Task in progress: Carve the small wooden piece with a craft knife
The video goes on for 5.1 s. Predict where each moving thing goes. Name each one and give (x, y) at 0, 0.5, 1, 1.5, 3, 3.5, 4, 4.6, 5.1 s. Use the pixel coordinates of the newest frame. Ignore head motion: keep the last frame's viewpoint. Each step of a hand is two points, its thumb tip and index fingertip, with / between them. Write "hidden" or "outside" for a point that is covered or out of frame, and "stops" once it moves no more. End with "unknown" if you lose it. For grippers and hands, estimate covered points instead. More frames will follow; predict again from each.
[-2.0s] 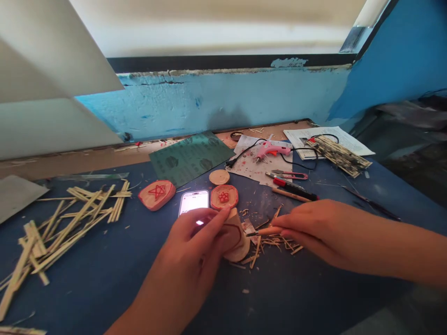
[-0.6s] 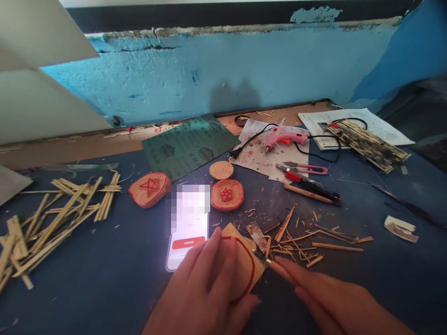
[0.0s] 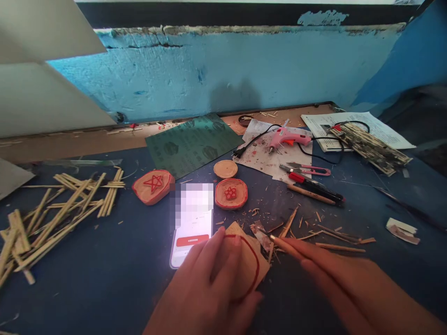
wooden piece with red circle outline: (242, 263) (241, 264) (242, 265) (244, 265) (250, 266) (251, 266) (256, 273) stops
wooden-handled craft knife: (283, 246) (279, 254) (275, 262) (280, 252) (267, 243) (265, 250) (250, 230) (274, 258) (267, 256)
left hand: (243, 283)/(239, 244) (246, 281)/(238, 239) (238, 287)/(242, 244) (242, 286)/(241, 241) (235, 285)/(249, 267) (232, 286)/(250, 266) (235, 294)/(259, 270) (237, 308)/(253, 271) (236, 296)/(261, 280)

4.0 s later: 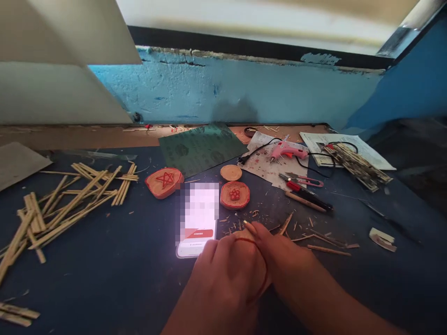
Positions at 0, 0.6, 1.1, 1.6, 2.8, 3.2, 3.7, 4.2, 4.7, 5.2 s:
wooden piece with red circle outline: (257, 266) (259, 268) (257, 267) (258, 270) (262, 275) (259, 268) (261, 268) (257, 269) (261, 269) (254, 265)
wooden-handled craft knife: (251, 230) (273, 255) (266, 253) (271, 252) (210, 212) (235, 202) (265, 244) (264, 245) (264, 245) hidden
left hand: (237, 285)/(259, 263) (238, 299)/(254, 265) (238, 287)/(261, 272) (241, 291)/(257, 254) (233, 298)/(252, 260) (240, 300)/(256, 254) (255, 308)/(257, 255) (245, 292)/(260, 248) (240, 294)/(257, 264) (250, 291)/(261, 251)
right hand: (265, 258)/(250, 234) (288, 285)/(261, 248) (292, 289)/(260, 249) (294, 284)/(260, 252) (215, 219)/(205, 209) (240, 210)/(225, 203) (285, 264)/(250, 252) unknown

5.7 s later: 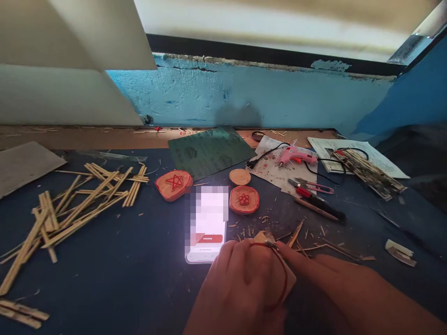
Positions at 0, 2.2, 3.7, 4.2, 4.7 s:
left hand: (259, 302)/(271, 263) (255, 293)/(276, 260) (258, 299)/(269, 260) (258, 301)/(266, 257) (252, 289)/(270, 250)

